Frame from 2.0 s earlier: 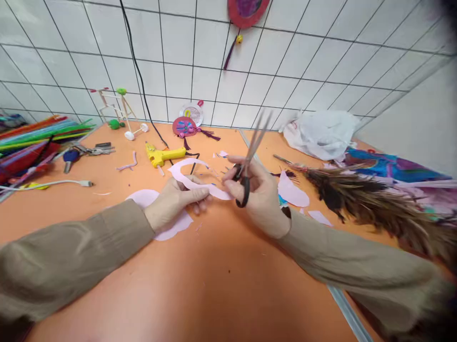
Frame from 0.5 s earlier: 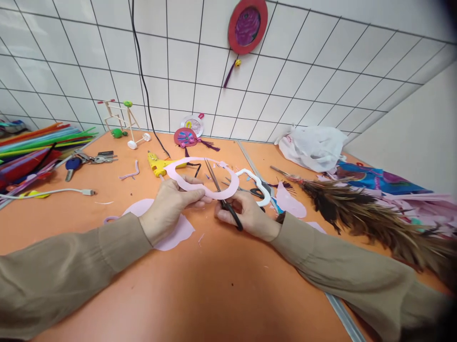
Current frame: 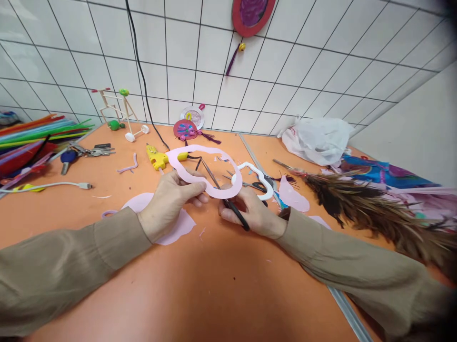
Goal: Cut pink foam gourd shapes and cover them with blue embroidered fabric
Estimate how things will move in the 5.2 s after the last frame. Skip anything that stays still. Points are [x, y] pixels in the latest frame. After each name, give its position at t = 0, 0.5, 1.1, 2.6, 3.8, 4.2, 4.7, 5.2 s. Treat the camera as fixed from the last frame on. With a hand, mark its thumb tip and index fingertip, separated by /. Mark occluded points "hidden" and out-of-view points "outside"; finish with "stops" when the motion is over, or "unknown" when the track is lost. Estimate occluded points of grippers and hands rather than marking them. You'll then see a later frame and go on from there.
pink foam gourd outline: [205, 184] [202, 181] [205, 181] [214, 196] stops
left hand: [210, 184]/[209, 187] [212, 180]/[206, 181] [211, 185]/[207, 183] [212, 192]/[211, 187] [215, 193]/[213, 189] [216, 193]/[213, 193] [211, 191]/[207, 195] [214, 189]/[208, 194]
right hand: [213, 217]/[222, 209] [212, 207]/[220, 201] [210, 217]/[218, 210] [216, 212]/[206, 200] [216, 210]/[212, 207] [215, 209]/[219, 211] [213, 216]/[207, 204] [219, 217]/[206, 207]

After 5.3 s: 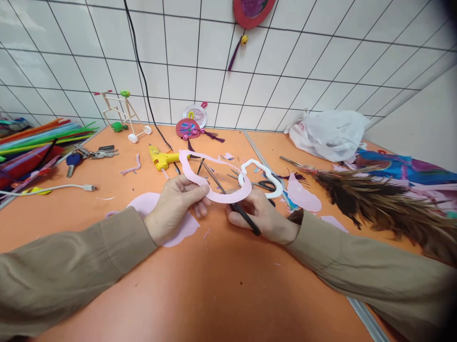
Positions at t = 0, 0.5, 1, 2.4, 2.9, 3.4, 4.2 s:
pink foam gourd outline: [212, 195] [211, 196] [214, 208] stops
left hand: [215, 186]/[208, 192] [214, 184]/[209, 200] [211, 187]/[208, 201] [217, 194]/[209, 208] [215, 193]/[208, 208] [216, 194]/[208, 208] [219, 197]/[211, 208]
right hand: [223, 219]/[212, 210] [217, 224]/[204, 212] [225, 221]/[215, 214] [222, 223]/[216, 219] [222, 224]/[215, 221] [223, 223]/[222, 220] [226, 221]/[226, 222]

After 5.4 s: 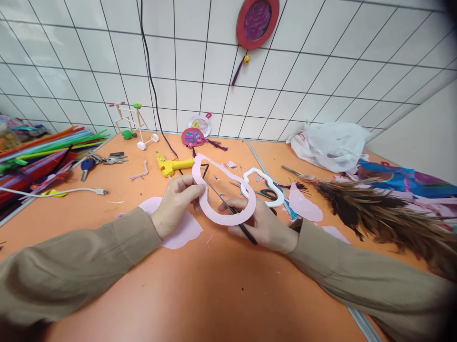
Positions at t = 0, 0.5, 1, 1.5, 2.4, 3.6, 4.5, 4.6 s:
pink foam gourd outline: [204, 199] [203, 152] [199, 125] [221, 139] [229, 145] [234, 166] stops
black-handled scissors: [229, 207] [225, 199] [308, 129] [295, 123] [317, 108] [292, 121] [287, 126] [289, 125]
left hand: [205, 188]/[204, 197] [207, 142]/[206, 151] [205, 121]/[218, 137] [230, 150]/[234, 164] [231, 165]/[222, 165] [225, 189]/[204, 191] [237, 186]/[221, 190] [232, 190]/[218, 192]
right hand: [222, 227]/[228, 224] [224, 211]/[228, 211] [271, 144]/[278, 138] [254, 147]/[264, 136] [292, 123]/[275, 122] [265, 154]/[264, 135] [260, 162]/[264, 137] [264, 160]/[266, 136]

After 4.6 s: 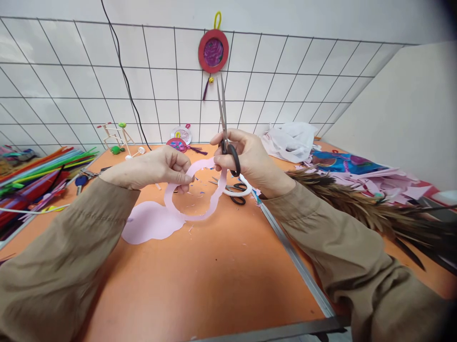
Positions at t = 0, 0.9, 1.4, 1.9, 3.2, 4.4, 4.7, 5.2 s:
pink foam gourd outline: [196, 168] [197, 174] [195, 172] [197, 157] [200, 163] [198, 169] [200, 152] [219, 123]
black-handled scissors: [225, 138] [215, 148] [218, 146] [218, 144] [231, 130] [220, 148] [229, 137] [258, 126]
left hand: [194, 184]/[186, 187] [199, 187]/[188, 191] [197, 183]/[183, 188] [197, 156]/[185, 171] [208, 172]/[202, 183] [197, 171]/[187, 178] [190, 144]/[190, 160] [182, 152]/[199, 167]
right hand: [215, 162]/[214, 145] [209, 175]/[206, 157] [212, 172]/[209, 157] [212, 170]/[210, 156] [216, 151]/[218, 139] [213, 171]/[210, 156] [218, 158]/[217, 144] [233, 139]/[242, 126]

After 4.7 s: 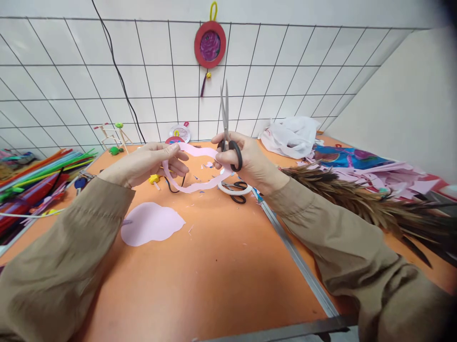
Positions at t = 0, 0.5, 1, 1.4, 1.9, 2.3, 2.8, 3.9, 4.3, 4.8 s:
pink foam gourd outline: [197, 152] [215, 122] [206, 170] [198, 167] [197, 177] [194, 177] [190, 173] [188, 163] stops
black-handled scissors: [226, 136] [256, 124] [239, 141] [230, 150] [225, 156] [221, 160] [221, 159] [212, 179] [212, 182] [211, 183]
left hand: [187, 145]/[187, 160] [178, 154]/[197, 167] [207, 170]/[199, 176] [207, 169]/[197, 174] [197, 168]/[198, 177] [196, 165]/[197, 176] [197, 172]/[193, 170] [196, 161]/[194, 169] [196, 163]/[194, 173] [197, 165]/[194, 175]
right hand: [216, 159]/[214, 144] [230, 138]/[239, 125] [220, 155]/[226, 141] [213, 164]/[218, 150] [210, 170]/[213, 157] [209, 174]/[210, 162] [207, 170]/[218, 160] [209, 194]/[216, 192] [207, 195]/[220, 194] [205, 195]/[215, 196]

